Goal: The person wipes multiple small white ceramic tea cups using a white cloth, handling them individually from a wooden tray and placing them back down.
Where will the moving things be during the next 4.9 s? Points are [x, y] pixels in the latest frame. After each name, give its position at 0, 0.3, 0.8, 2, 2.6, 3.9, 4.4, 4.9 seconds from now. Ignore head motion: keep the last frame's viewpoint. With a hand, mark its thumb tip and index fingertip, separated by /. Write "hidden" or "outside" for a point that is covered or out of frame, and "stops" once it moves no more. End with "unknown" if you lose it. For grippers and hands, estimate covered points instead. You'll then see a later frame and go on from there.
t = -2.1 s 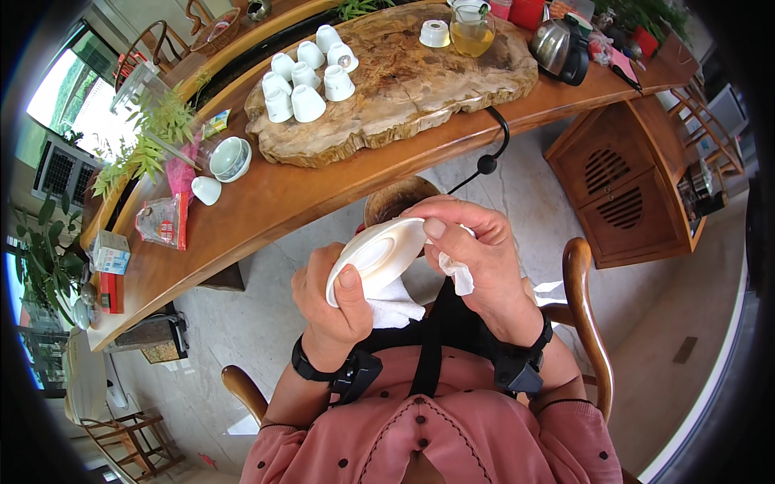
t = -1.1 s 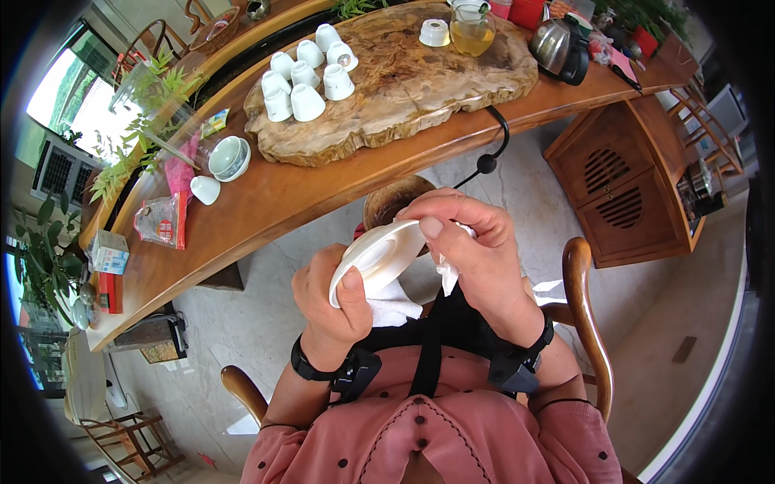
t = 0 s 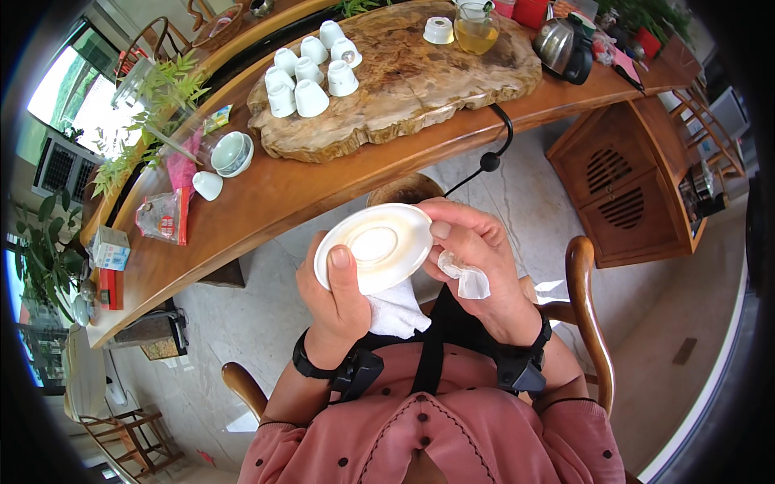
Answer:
white ceramic saucer: [373, 247] [374, 247] [380, 243] [408, 260] [419, 241] [378, 229] [385, 239] [384, 237]
crumpled white tissue: [465, 276] [465, 277] [463, 227] [413, 254] [425, 235] [383, 224] [396, 236] [418, 204]
left hand: [335, 246]/[361, 232] [336, 245]/[364, 230] [349, 239]/[376, 220] [393, 236]/[399, 238] [410, 275]/[395, 237] [341, 214]/[381, 212] [350, 224]/[392, 217] [352, 224]/[387, 213]
right hand: [437, 230]/[413, 209] [436, 229]/[412, 209] [474, 184]/[449, 164] [413, 225]/[424, 211] [441, 221]/[453, 214] [425, 257]/[407, 220] [420, 261]/[409, 237] [443, 210]/[439, 196]

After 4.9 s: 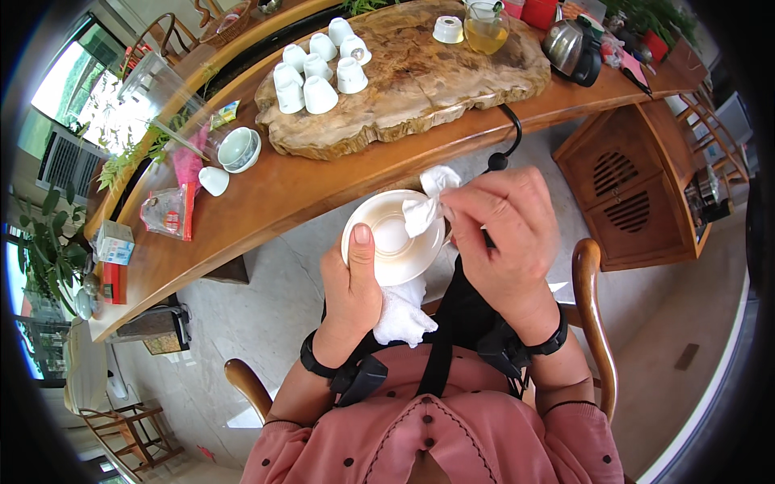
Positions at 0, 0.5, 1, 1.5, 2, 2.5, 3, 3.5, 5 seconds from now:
white ceramic saucer: [392, 236] [393, 242] [402, 247] [396, 250] [399, 254] [397, 252] [387, 243] hidden [390, 225]
white cloth: [402, 315] [403, 308] [408, 308] [408, 306] [411, 306] [412, 307] [399, 322] [369, 344] [404, 332]
crumpled white tissue: [427, 203] [441, 213] [414, 229] [424, 232] [430, 246] [424, 241] [446, 236] [402, 252] [393, 237]
left hand: [360, 222]/[396, 211] [360, 237]/[383, 238] [373, 242]/[383, 241] [372, 247]/[384, 242] [381, 252]/[387, 244] [378, 251]/[383, 245] [347, 220]/[390, 220] [379, 233]/[406, 252] [361, 233]/[400, 217]
right hand: [453, 210]/[449, 195] [453, 214]/[440, 212] [429, 216]/[423, 204] [429, 225]/[420, 210] [433, 231]/[422, 218] [431, 232]/[421, 213] [446, 225]/[428, 205] [413, 243]/[403, 232] [419, 261]/[404, 250]

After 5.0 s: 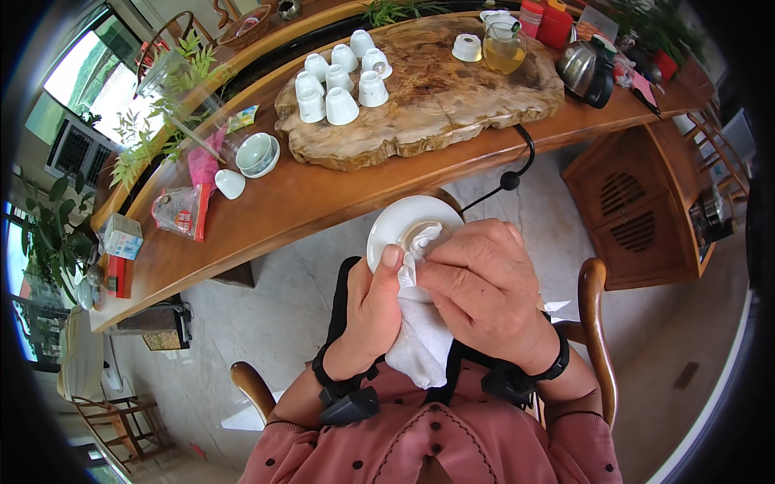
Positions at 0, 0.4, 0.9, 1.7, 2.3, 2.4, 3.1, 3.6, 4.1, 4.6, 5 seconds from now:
white ceramic saucer: [412, 240] [413, 243] [419, 251] [431, 65] [394, 43] stops
white cloth: [420, 342] [421, 344] [419, 343] [351, 212] [358, 213] stops
crumpled white tissue: [417, 252] [416, 262] [477, 217] [451, 72] hidden hidden hidden [453, 65] [429, 64] [438, 39] [444, 57]
white ceramic strainer holder: [467, 47] [467, 47] [467, 47] [467, 47] [467, 47] [467, 47] hidden hidden [416, 63] [404, 61] [404, 61]
left hand: [386, 246]/[421, 232] [387, 249]/[420, 233] [393, 252]/[419, 237] [327, 179]/[323, 189] [334, 197]/[328, 208] stops
right hand: [439, 275]/[428, 264] [438, 283]/[431, 272] [491, 201]/[474, 195] [447, 86]/[452, 78] [414, 56]/[412, 53] [414, 58]/[410, 54] [468, 49]/[473, 45] [455, 63]/[456, 53] [424, 69]/[428, 57] [431, 43]/[442, 31] [462, 78]/[451, 68]

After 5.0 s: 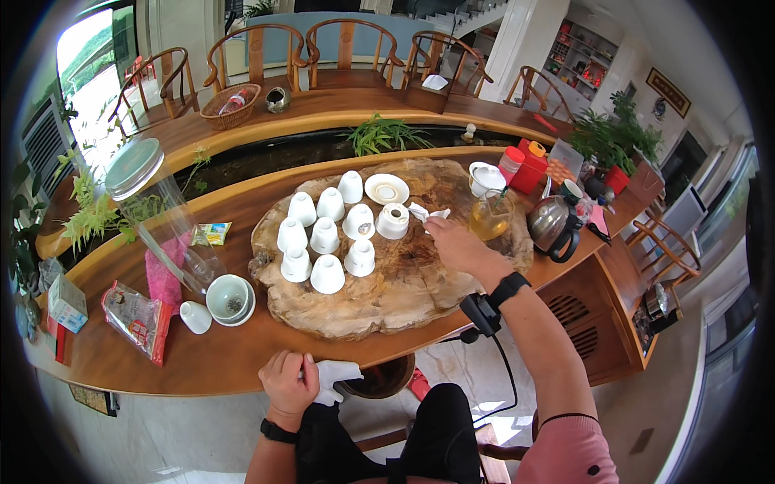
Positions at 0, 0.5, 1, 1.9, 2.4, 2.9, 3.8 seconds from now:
crumpled white tissue: [427, 213] [425, 210] [430, 214] [432, 196] [441, 170] [437, 174] [398, 256]
left hand: [305, 356]/[302, 366] [304, 357]/[300, 368] [305, 359]/[300, 369] [304, 359]/[299, 369] [304, 368]/[301, 375] [308, 362]/[303, 370] [303, 339]/[296, 352]
right hand: [441, 239]/[431, 224] [430, 237]/[428, 225] [437, 244]/[435, 236] [434, 228]/[438, 215] [434, 195]/[440, 186] [434, 196]/[437, 189] [416, 281]/[411, 278]

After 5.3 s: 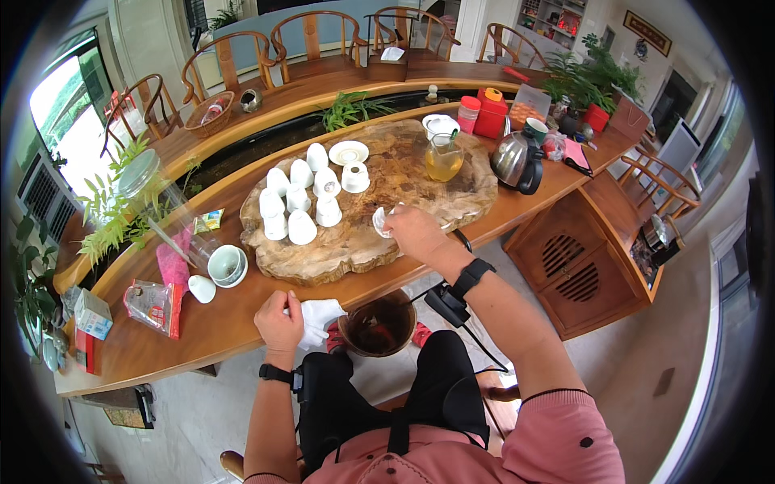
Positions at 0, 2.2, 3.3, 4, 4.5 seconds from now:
crumpled white tissue: [381, 221] [470, 165] [404, 200] stops
glass pitcher of tea: [443, 159] [443, 159] [446, 158] [431, 154] [390, 149]
right hand: [397, 231]/[391, 231] [480, 177]/[477, 174] [442, 160]/[469, 127] [424, 164]/[444, 129] [380, 161]/[401, 123]

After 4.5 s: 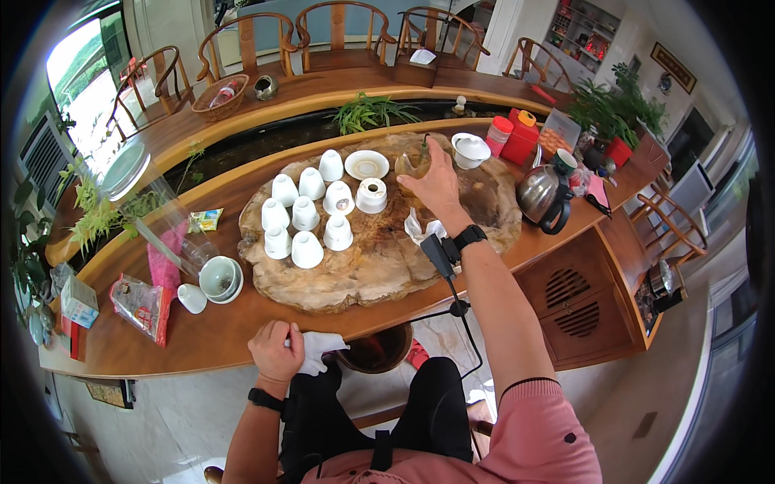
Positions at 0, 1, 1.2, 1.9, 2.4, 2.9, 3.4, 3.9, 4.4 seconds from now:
crumpled white tissue: [420, 229] [490, 177] [477, 174] [453, 221] [395, 272] [408, 252] [423, 252] [463, 213] [492, 195]
right hand: [403, 179]/[431, 139] [505, 185]/[502, 181] [485, 180]/[478, 176] [461, 223]/[452, 221] [407, 270]/[397, 267] [421, 241]/[411, 231] [444, 259]/[432, 254] [471, 219]/[468, 216] [501, 201]/[500, 202]

